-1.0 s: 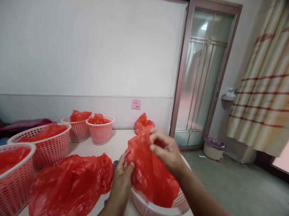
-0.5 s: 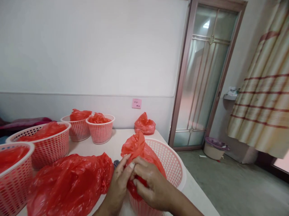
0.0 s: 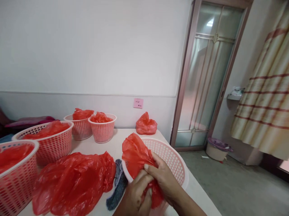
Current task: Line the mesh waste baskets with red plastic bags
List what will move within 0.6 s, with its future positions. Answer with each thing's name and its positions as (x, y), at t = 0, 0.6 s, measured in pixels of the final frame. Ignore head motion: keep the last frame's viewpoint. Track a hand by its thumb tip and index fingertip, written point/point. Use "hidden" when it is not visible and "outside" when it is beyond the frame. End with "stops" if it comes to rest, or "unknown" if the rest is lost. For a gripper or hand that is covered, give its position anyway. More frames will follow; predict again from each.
crumpled red plastic bag: (140, 165) (134, 166)
left hand: (154, 184)/(159, 175) (113, 140)/(124, 142)

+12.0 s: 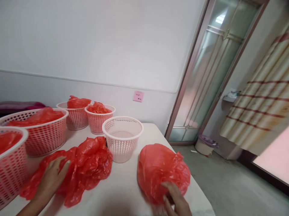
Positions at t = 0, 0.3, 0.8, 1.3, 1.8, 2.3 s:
puffy red plastic bag: (163, 171) (164, 173) (162, 178) stops
left hand: (69, 162)/(68, 159) (128, 175)/(123, 158) (138, 166)/(142, 170) (140, 169)/(143, 173) (140, 178)/(140, 185) (125, 158)/(127, 160)
right hand: (166, 192)/(161, 179) (144, 192)/(139, 174) (177, 177)/(168, 168) (174, 177)/(167, 176) (174, 168)/(170, 163) (185, 152)/(183, 148)

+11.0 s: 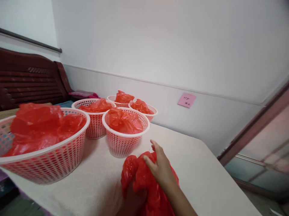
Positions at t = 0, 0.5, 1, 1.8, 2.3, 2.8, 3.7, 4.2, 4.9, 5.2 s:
crumpled red plastic bag: (158, 186) (165, 183) (167, 180) (156, 177) (154, 173) (158, 186) (181, 189) (163, 173) (156, 207) (174, 212)
large red plastic bag: hidden (135, 187) (140, 182) (140, 178) (135, 175) (135, 176) (149, 182) (136, 174) (131, 177) (136, 179)
right hand: (145, 154)/(150, 140) (165, 180)/(162, 183) (151, 178)/(146, 174) (160, 172)/(156, 166) unknown

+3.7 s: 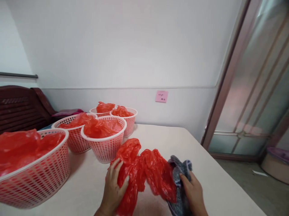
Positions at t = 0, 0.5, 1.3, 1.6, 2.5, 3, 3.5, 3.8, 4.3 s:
crumpled red plastic bag: (158, 173) (144, 165) (139, 195) (153, 194) stops
large red plastic bag: (127, 174) (121, 173) (117, 176) (120, 176) (118, 180) stops
blue-gray cloth: (180, 183) (161, 182) (162, 186) (181, 189) outside outside outside outside outside
left hand: (125, 174)/(122, 161) (144, 178)/(143, 170) (134, 192)/(137, 183) (133, 192)/(131, 181) (161, 176)/(163, 171) (171, 182)/(177, 179) outside outside outside
right hand: (180, 171)/(179, 171) (159, 198)/(155, 196) (148, 181)/(143, 173) (172, 171)/(169, 164) (236, 191)/(225, 175) (239, 187)/(232, 180) outside outside (231, 210)/(225, 212)

